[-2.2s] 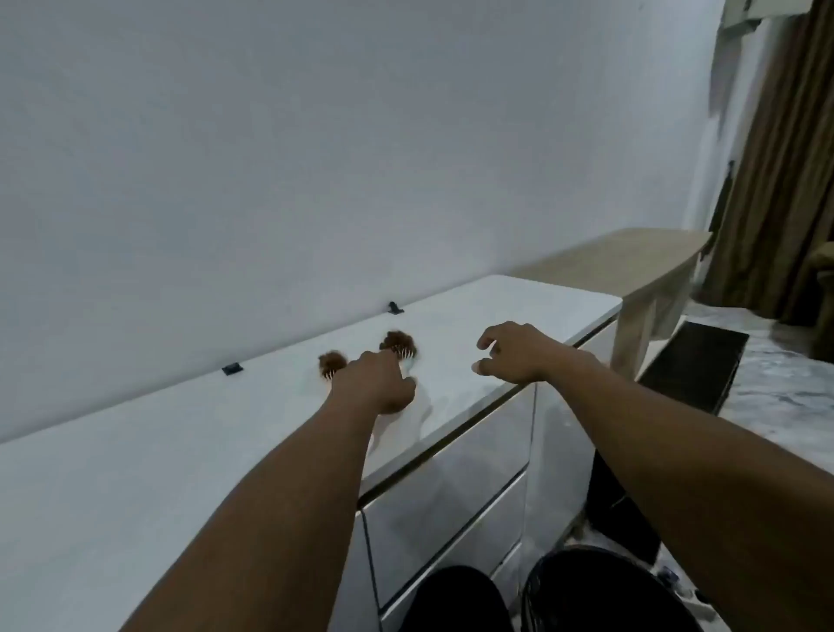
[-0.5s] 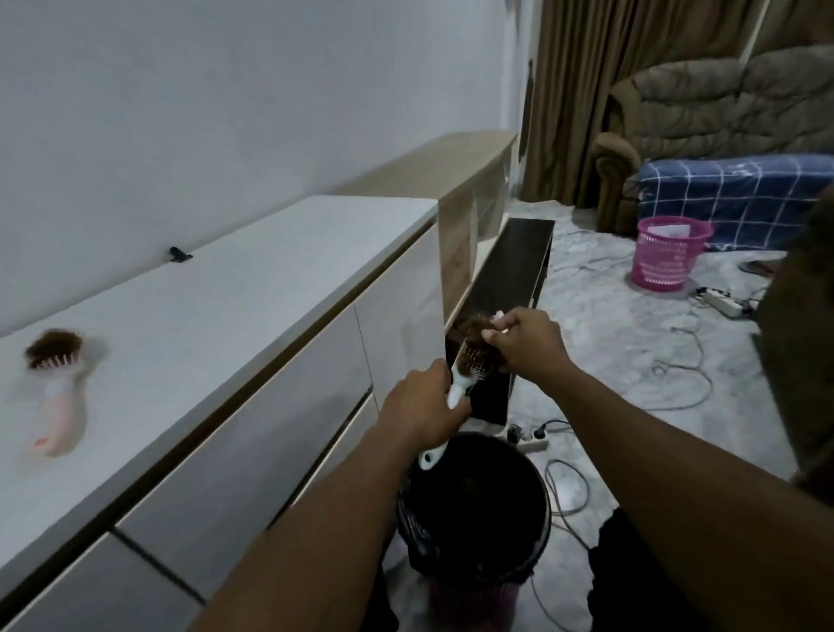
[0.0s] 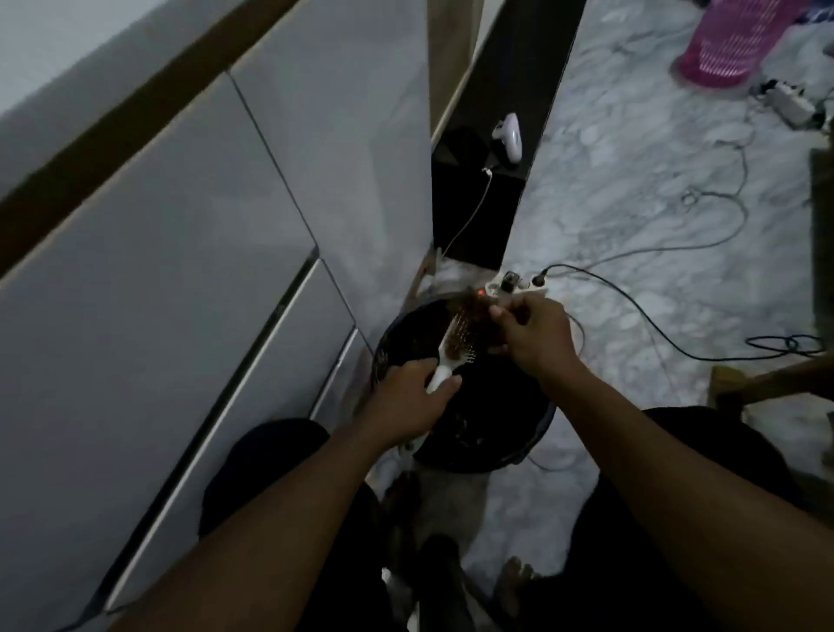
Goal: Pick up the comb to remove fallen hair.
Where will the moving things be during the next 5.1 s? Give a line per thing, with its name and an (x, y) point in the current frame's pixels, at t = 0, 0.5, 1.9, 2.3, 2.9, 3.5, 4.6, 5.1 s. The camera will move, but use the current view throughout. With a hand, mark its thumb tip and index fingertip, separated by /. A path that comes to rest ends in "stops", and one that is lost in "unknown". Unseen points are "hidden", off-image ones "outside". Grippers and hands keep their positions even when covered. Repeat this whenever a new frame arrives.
brown hair clump: (467, 319) (461, 331) (462, 339) (458, 334) (460, 341) (457, 342) (458, 331) (457, 344)
right hand: (492, 310)/(494, 319) (479, 321)/(479, 330) (461, 311)/(471, 315) (477, 328)/(481, 333) (477, 319)/(481, 326) (468, 336)/(466, 335) (477, 334)/(473, 332) (467, 332)/(470, 336)

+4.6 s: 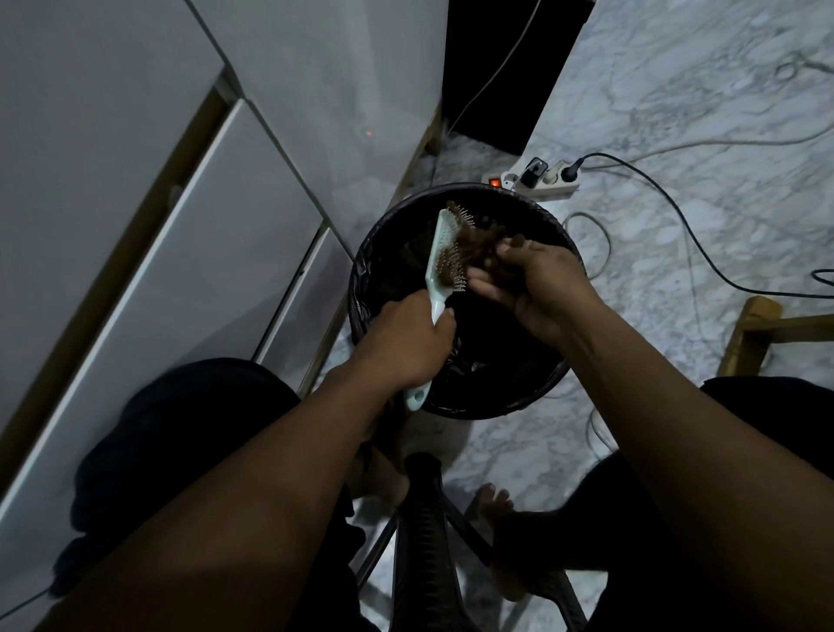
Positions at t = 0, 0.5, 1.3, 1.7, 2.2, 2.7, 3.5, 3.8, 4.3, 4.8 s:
mint green hairbrush: (438, 298) (444, 307) (445, 310) (442, 304) (432, 306) (438, 300) (440, 299) (422, 301) (451, 301) (454, 296)
brown hair clump: (472, 248) (468, 266) (462, 276) (455, 272) (462, 266) (477, 258) (520, 245) (542, 218) hidden hidden
left hand: (451, 304)/(437, 324) (455, 316)/(439, 334) (455, 319)/(438, 334) (454, 312)/(441, 332) (442, 312)/(436, 326) (447, 309)/(432, 324) (449, 307)/(431, 320) (426, 313)/(411, 327) (463, 315)/(443, 323) (464, 308)/(450, 326)
right hand: (496, 251)/(491, 249) (483, 248)/(486, 254) (485, 244)/(483, 239) (474, 250)/(477, 250) (426, 289)/(443, 250) (484, 248)/(481, 247) (491, 252)/(495, 248) (507, 231)/(514, 222) (491, 215)/(478, 232) (489, 229)/(480, 283)

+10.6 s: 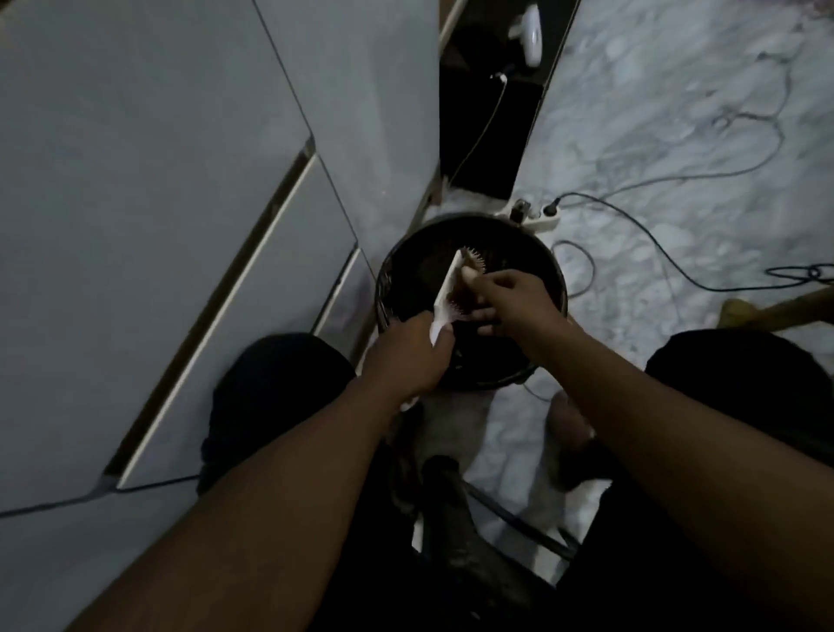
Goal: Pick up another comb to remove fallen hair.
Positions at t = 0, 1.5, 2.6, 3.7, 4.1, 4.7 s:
right hand: (464, 271)/(469, 288) (470, 252)/(478, 274) (469, 274)/(477, 283) (427, 296)/(449, 273) (452, 283)/(458, 291) (445, 286)/(450, 290)

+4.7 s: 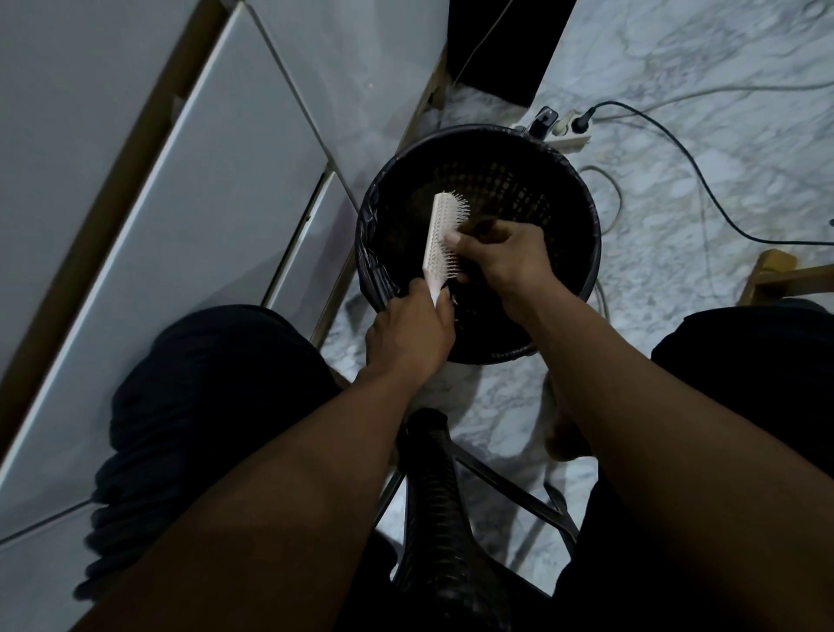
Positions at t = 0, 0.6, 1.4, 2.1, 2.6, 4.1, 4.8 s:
pink hairbrush: (437, 270) (436, 275) (464, 285) (434, 280) (443, 284) (455, 281) (448, 269)
brown hair clump: (480, 232) (528, 214) hidden hidden hidden hidden hidden
left hand: (443, 288)/(423, 293) (440, 291)/(419, 301) (468, 298)/(445, 310) (442, 291)/(422, 304) (452, 289)/(445, 326) (458, 293)/(448, 324) (456, 280)/(446, 316)
right hand: (447, 237)/(454, 240) (506, 215)/(508, 212) (499, 192)/(481, 217) (504, 201)/(500, 229) (442, 247)/(477, 217) (511, 201)/(500, 224) (504, 198)/(489, 233)

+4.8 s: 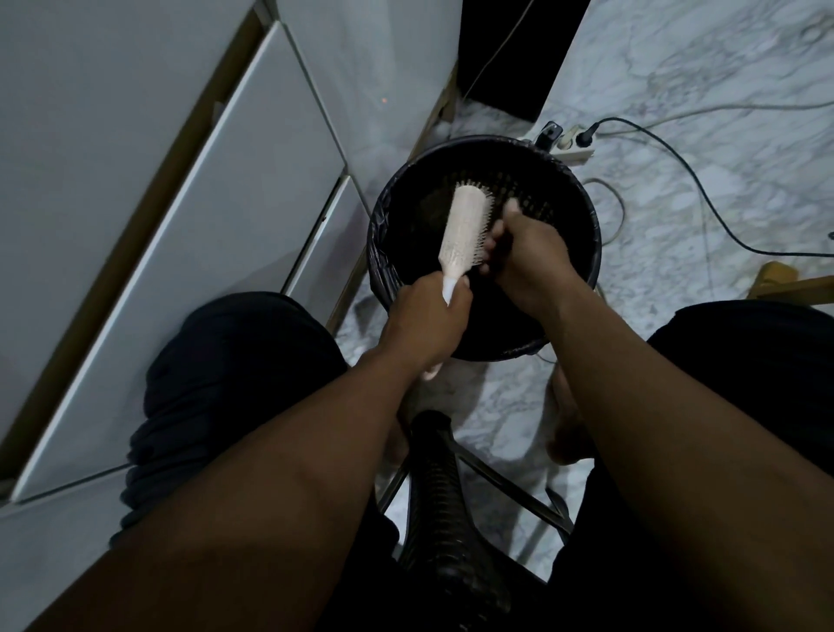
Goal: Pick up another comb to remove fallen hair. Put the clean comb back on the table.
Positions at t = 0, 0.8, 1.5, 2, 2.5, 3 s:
pink hairbrush: (455, 267) (430, 11) hidden hidden hidden hidden
left hand: (462, 278)/(452, 311) (450, 64)/(390, 64) unknown
right hand: (508, 203)/(493, 234) outside/(599, 10) unknown

